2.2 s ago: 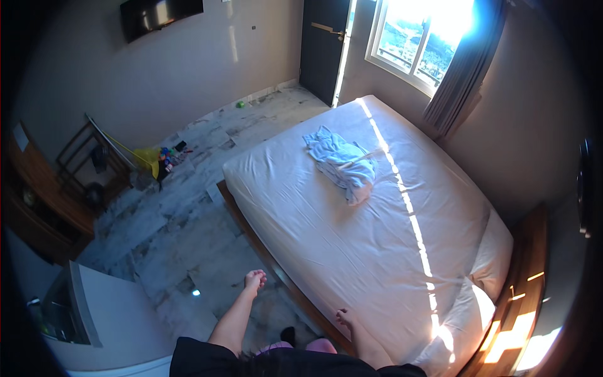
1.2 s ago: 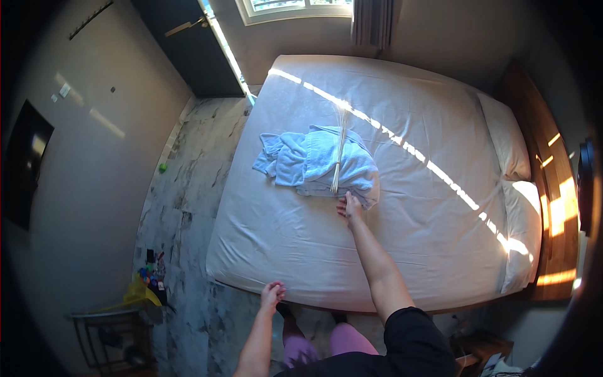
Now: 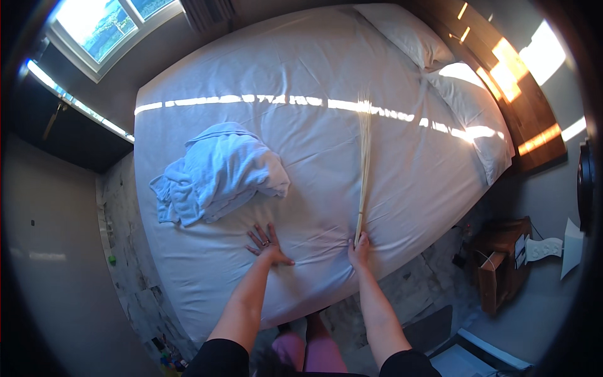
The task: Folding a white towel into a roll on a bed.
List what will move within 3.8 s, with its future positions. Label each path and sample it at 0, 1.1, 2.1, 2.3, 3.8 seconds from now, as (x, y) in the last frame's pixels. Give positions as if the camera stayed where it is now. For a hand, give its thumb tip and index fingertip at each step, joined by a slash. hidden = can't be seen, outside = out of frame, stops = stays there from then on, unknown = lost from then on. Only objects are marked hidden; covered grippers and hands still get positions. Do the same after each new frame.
large white towel: (231, 170) (231, 170) (235, 163) (225, 180) (279, 241)
straw hand broom: (364, 174) (388, 186) (372, 193) stops
left hand: (294, 264)/(267, 224) (301, 254)/(289, 221) (208, 179)/(205, 166) (208, 206)/(212, 195) (253, 198)/(248, 183)
right hand: (351, 239)/(361, 232) (380, 242)/(379, 245) (329, 243)/(338, 235) (327, 233)/(332, 226) (293, 262)/(297, 258)

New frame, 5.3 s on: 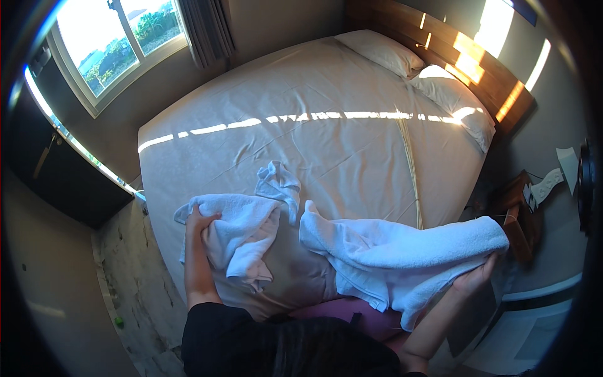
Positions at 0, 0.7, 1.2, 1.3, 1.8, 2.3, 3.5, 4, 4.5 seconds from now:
large white towel: (400, 256) (402, 252) (401, 256) (395, 257) (370, 261) (368, 257) (353, 256) (358, 258) (373, 261)
straw hand broom: (413, 172) (413, 172) (413, 172) (413, 172) (413, 172) (407, 155) (293, 130) (359, 124) (459, 244)
white hand towel: (240, 234) (278, 266) (302, 269) stops
small white cloth: (278, 184) (278, 184) (278, 184) (288, 212) (279, 229) stops
left hand: (215, 213)/(196, 203) (270, 217)/(280, 207) (291, 203)/(295, 202) (287, 231)/(290, 229) (358, 254)/(367, 244) (350, 251)/(354, 242) (357, 259)/(363, 245) (351, 252)/(352, 249) (353, 253)/(359, 248)
right hand: (499, 254)/(497, 235) (493, 247)/(490, 230) (494, 255)/(493, 239) (489, 250)/(488, 234) (363, 238)/(362, 225) (411, 202)/(419, 195) (304, 169)/(302, 165) (367, 163)/(371, 150) (441, 264)/(445, 262)

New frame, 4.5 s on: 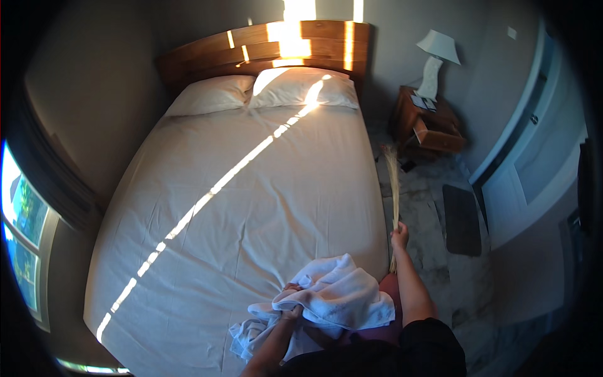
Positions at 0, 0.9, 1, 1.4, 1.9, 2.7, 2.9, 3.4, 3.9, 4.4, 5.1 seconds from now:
large white towel: (337, 294) (332, 298) (330, 299) (331, 296) (333, 307) (340, 298) (341, 296) (343, 317) (349, 315) (388, 268) (330, 206)
straw hand broom: (395, 203) (378, 203) (377, 203) (382, 191) (400, 218) hidden hidden hidden hidden hidden hidden
left hand: (315, 304)/(316, 296) (302, 311)/(302, 303) (302, 309)/(302, 302) (299, 299)/(296, 291) (313, 290)/(296, 279) (301, 296)/(293, 291) (293, 295)/(283, 290) (310, 300)/(302, 289) (330, 302)/(315, 292) (343, 301)/(338, 293) (171, 159)/(187, 151)
right hand: (395, 230)/(397, 224) (376, 242)/(375, 237) (376, 241)/(376, 238) (382, 229)/(384, 226) (317, 305)/(302, 282) (370, 259)/(366, 252) (375, 253)/(372, 247) (347, 303)/(334, 280) (342, 304)/(332, 296) (491, 194)/(494, 189) (434, 83)/(430, 79)

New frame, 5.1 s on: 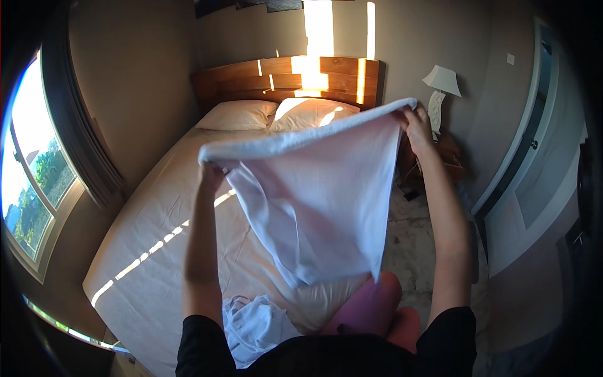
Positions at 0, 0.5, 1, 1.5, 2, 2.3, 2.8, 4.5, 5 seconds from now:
large white towel: (316, 198) (267, 192) (287, 229) (285, 228) (291, 223) (301, 221) (310, 225) (240, 150) (258, 226)
left hand: (203, 152)/(215, 149) (166, 238)/(170, 227) (219, 293)/(213, 285) (215, 289)/(212, 285) (287, 278)/(288, 274) (307, 290)/(305, 283) (279, 279)/(280, 276) (81, 190)/(77, 180) (158, 292)/(154, 287)
right hand: (400, 106)/(397, 103) (394, 185)/(392, 180) (371, 253)/(372, 248) (367, 262)/(369, 258) (324, 271)/(324, 261) (310, 285)/(309, 279) (349, 258)/(363, 257) (422, 128)/(423, 108) (387, 235)/(385, 228)

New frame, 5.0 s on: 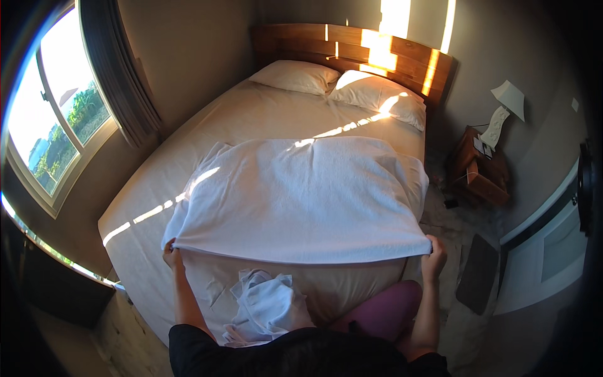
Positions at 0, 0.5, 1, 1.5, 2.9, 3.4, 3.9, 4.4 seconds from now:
large white towel: (301, 200) (299, 206) (309, 202) (318, 214) (352, 243) (357, 230) (362, 238) (363, 257)
left hand: (176, 245)/(173, 238) (177, 248)/(174, 249) (167, 242)/(163, 247) (194, 257)/(186, 263) (267, 300)/(297, 286) (310, 192)/(304, 188) (283, 167)/(295, 170) (268, 247)/(267, 244)
right hand: (429, 246)/(430, 237) (426, 251)/(426, 241) (457, 229)/(457, 220) (393, 268)/(389, 270) (428, 245)/(417, 238) (437, 269)/(426, 258) (450, 275)/(444, 270) (453, 284)/(450, 284)

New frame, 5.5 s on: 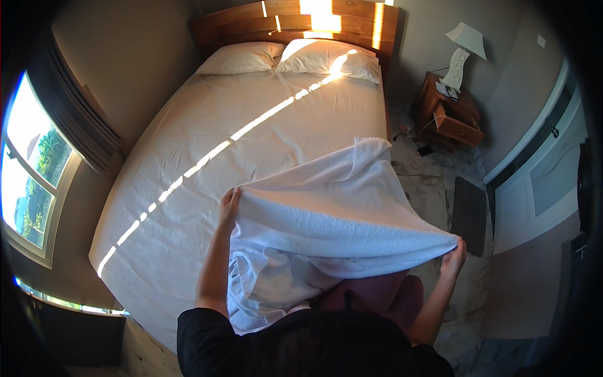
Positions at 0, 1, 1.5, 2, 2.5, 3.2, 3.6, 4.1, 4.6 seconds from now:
large white towel: (339, 217) (339, 216) (342, 210) (352, 223) (368, 233) (358, 239) (358, 236) (369, 241) (387, 254)
left hand: (237, 189)/(245, 193) (242, 201)/(244, 194) (223, 176)/(222, 171) (232, 169)/(226, 166) (350, 237)/(357, 230) (348, 246)/(349, 235) (351, 252)/(352, 246) (353, 256)/(355, 250) (324, 252)/(333, 245)
right hand: (461, 239)/(457, 237) (452, 237)/(454, 230) (457, 225)/(460, 222) (453, 235)/(457, 233) (365, 244)/(371, 234) (365, 246)/(369, 238) (373, 258)/(378, 249) (421, 264)/(425, 256) (474, 277)/(483, 274)

